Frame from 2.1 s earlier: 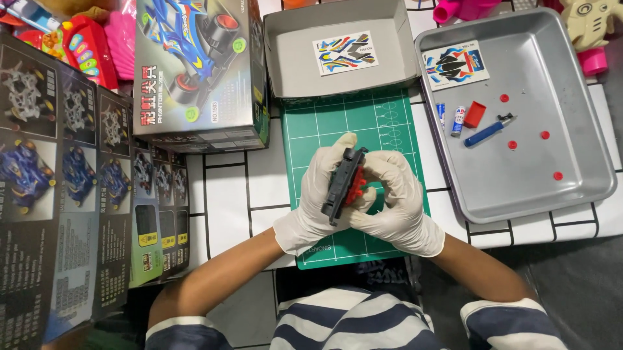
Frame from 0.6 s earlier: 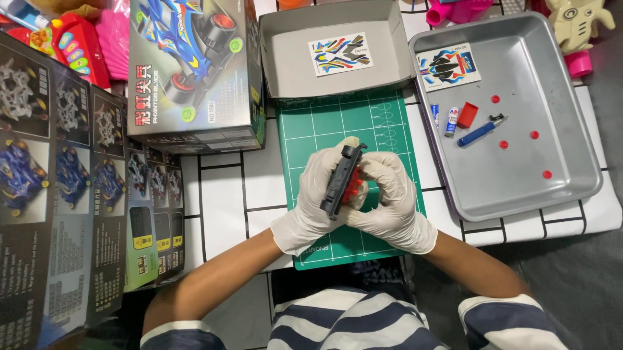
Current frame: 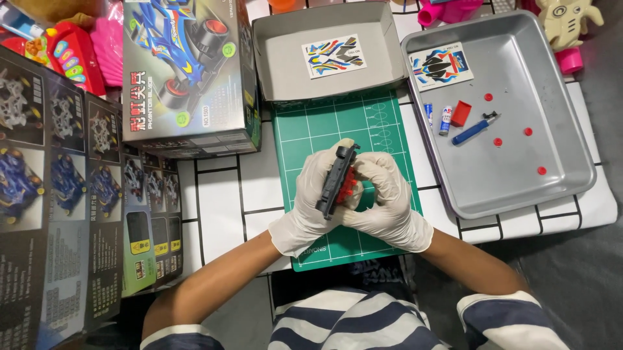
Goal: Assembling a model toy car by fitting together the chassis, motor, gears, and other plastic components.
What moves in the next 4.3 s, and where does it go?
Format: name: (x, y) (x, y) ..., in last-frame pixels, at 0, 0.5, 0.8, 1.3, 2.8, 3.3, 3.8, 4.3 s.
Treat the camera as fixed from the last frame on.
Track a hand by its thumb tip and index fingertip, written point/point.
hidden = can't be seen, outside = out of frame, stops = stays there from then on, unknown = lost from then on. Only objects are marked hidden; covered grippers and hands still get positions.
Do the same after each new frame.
red and black toy car chassis: (339, 180) (338, 180) (338, 178) (330, 160) (341, 171) stops
red plastic rear wing: (460, 114) (460, 114) (460, 114) (460, 114) (453, 115) (396, 168) (357, 186) (355, 185)
left hand: (356, 182)/(351, 152) (357, 182)/(351, 154) (361, 177)/(353, 155) (349, 165)/(337, 135) (359, 152)/(362, 151) (363, 161)/(366, 152) (365, 178)/(354, 146) (366, 179)/(357, 161)
right hand: (326, 203)/(353, 166) (342, 191)/(347, 163) (330, 199)/(353, 166) (323, 199)/(350, 150) (450, 129)/(456, 110) (412, 165)/(395, 159) (354, 172)/(360, 170) (353, 169)/(356, 171)

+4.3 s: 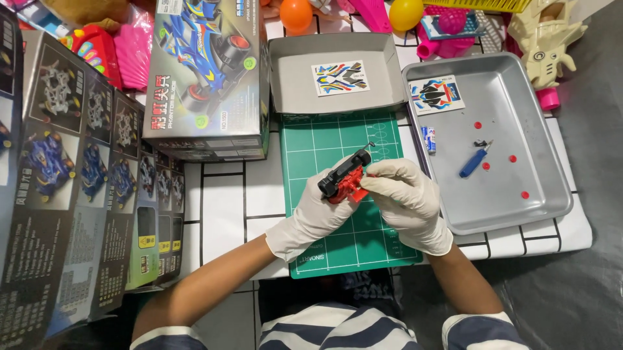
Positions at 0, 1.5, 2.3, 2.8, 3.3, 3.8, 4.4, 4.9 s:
red and black toy car chassis: (344, 177) (350, 201) (359, 220) (359, 223) (356, 225) (356, 208) (337, 164) (353, 172)
red plastic rear wing: (359, 193) (368, 217) (379, 235) (381, 235) (377, 237) (372, 225) (346, 176) (366, 186)
left hand: (368, 189)/(361, 172) (378, 218)/(377, 175) (371, 232)/(389, 218) (373, 239)/(387, 216) (374, 250)/(387, 220) (376, 227)/(382, 200) (352, 171)/(362, 163) (359, 181)/(357, 150)
right hand: (359, 178)/(362, 179) (366, 213)/(363, 184) (371, 229)/(364, 203) (362, 232)/(364, 208) (362, 230)/(368, 216) (378, 254)/(356, 184) (502, 143)/(503, 130) (487, 147)/(481, 144)

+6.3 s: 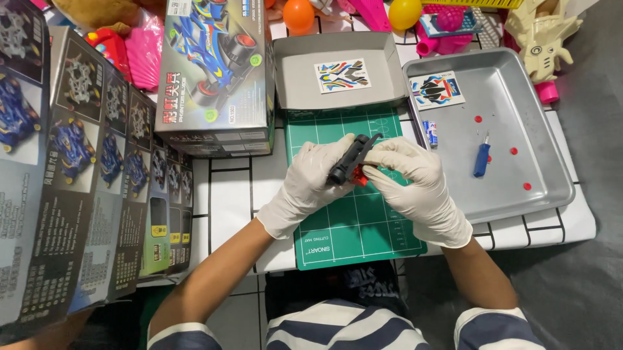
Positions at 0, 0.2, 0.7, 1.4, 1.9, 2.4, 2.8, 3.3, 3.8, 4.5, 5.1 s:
red and black toy car chassis: (350, 160) (350, 160) (346, 157) (340, 171) (339, 167) (334, 166) (332, 169) (328, 153) (339, 172) (335, 153) (334, 145)
red plastic rear wing: (360, 178) (360, 177) (356, 172) (354, 180) (351, 175) (350, 173) (351, 178) (331, 130) (351, 152) (323, 127) (316, 117)
small red roller: (489, 158) (489, 158) (489, 158) (489, 158) (489, 158) (489, 158) (489, 158) (489, 158) (489, 158) (494, 152) (498, 147)
left hand: (355, 173)/(354, 135) (355, 173)/(353, 135) (352, 169)/(351, 135) (356, 173)/(360, 147) (352, 168)/(350, 140) (347, 166)/(342, 152) (344, 161)/(329, 158) (340, 141)/(336, 131) (355, 164)/(351, 152) (336, 138)/(335, 133) (333, 135)/(335, 128)
right hand: (360, 163)/(364, 158) (365, 159)/(361, 159) (363, 160)/(357, 155) (364, 161)/(347, 129) (359, 160)/(341, 142) (347, 160)/(327, 139) (334, 164)/(316, 146) (416, 104)/(428, 40) (510, 132)/(501, 137) (489, 163)/(487, 158) (495, 151)/(504, 144)

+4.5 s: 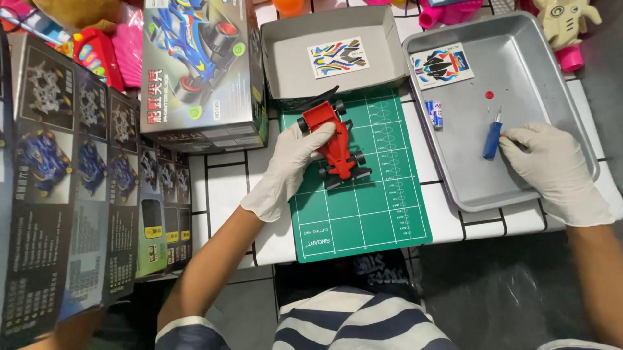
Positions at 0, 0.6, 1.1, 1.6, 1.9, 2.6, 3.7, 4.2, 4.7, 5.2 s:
red plastic rear wing: (318, 116) (310, 105) (317, 114) stops
small red roller: (508, 131) (511, 126) (386, 166) (367, 172) (366, 167) (362, 169) (364, 172) stops
left hand: (332, 127)/(332, 121) (327, 124)/(332, 115) (341, 135)/(329, 123) stops
right hand: (505, 143)/(503, 137) (509, 130)/(520, 123) (381, 170)/(388, 157) (361, 177)/(366, 163) (361, 172)/(363, 161) (364, 171)/(358, 163) (363, 173)/(361, 165) (363, 177)/(365, 165) (373, 169)/(373, 161) (363, 173)/(367, 160)

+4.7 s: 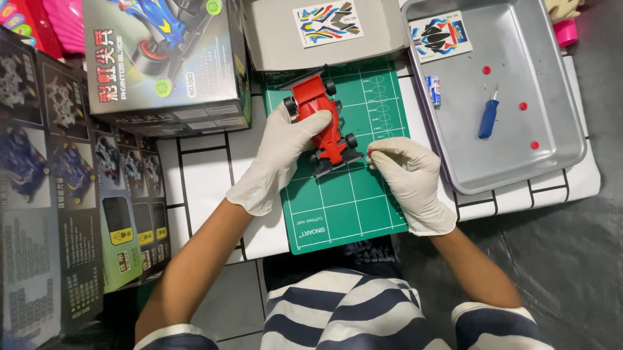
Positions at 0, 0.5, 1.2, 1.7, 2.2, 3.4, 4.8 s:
small red roller: (370, 155) (365, 153) (360, 157) (363, 154) (362, 149) (369, 141) (366, 130)
small red roller: (534, 145) (534, 145) (534, 145) (534, 145) (534, 145) (550, 131) (336, 169)
left hand: (334, 117)/(316, 105) (335, 115)/(317, 103) (334, 115)/(317, 103) (334, 113)/(317, 102) (332, 110)/(316, 99) (331, 115)/(329, 103) (334, 104)/(317, 94)
right hand: (369, 153)/(370, 144) (358, 157)/(364, 143) (357, 161)/(358, 149) (353, 162)/(364, 142) (362, 161)/(374, 169) (561, 134)/(552, 136) (333, 173)/(333, 158)

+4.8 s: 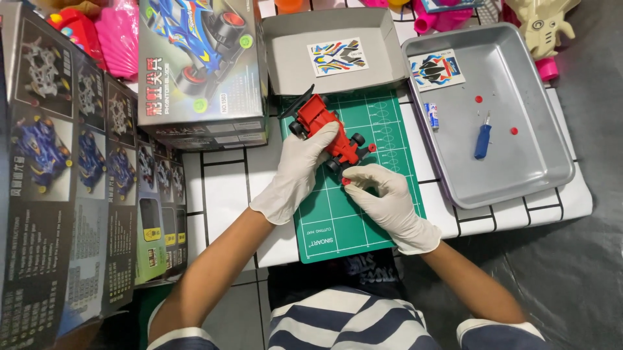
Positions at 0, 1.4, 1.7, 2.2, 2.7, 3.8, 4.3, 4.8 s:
red and black toy car chassis: (329, 135) (345, 158) (346, 170) (342, 190) (343, 187) stops
red plastic rear wing: (311, 110) (342, 122) (355, 135) (364, 160) stops
small red roller: (372, 148) (373, 194) (364, 213) (342, 237) (343, 236) (344, 235) stops
small red roller: (346, 181) (326, 200) (316, 204) (300, 210) (300, 208) (305, 208) stops
small red roller: (513, 131) hidden hidden (510, 121) (390, 160) (388, 159) (385, 160) (390, 155)
left hand: (344, 124)/(328, 116) (354, 145)/(359, 148) (360, 158)/(361, 168) (357, 185)/(354, 192) (361, 191)/(358, 195) (358, 187)/(355, 194) (363, 192)/(358, 196) (368, 188)/(362, 194)
right hand: (342, 186)/(342, 172) (522, 133)/(541, 141) (514, 134)/(508, 129) (517, 122)/(511, 113) (390, 163)/(389, 151) (383, 164)/(386, 153) (380, 163)/(382, 153) (384, 165)/(396, 175)

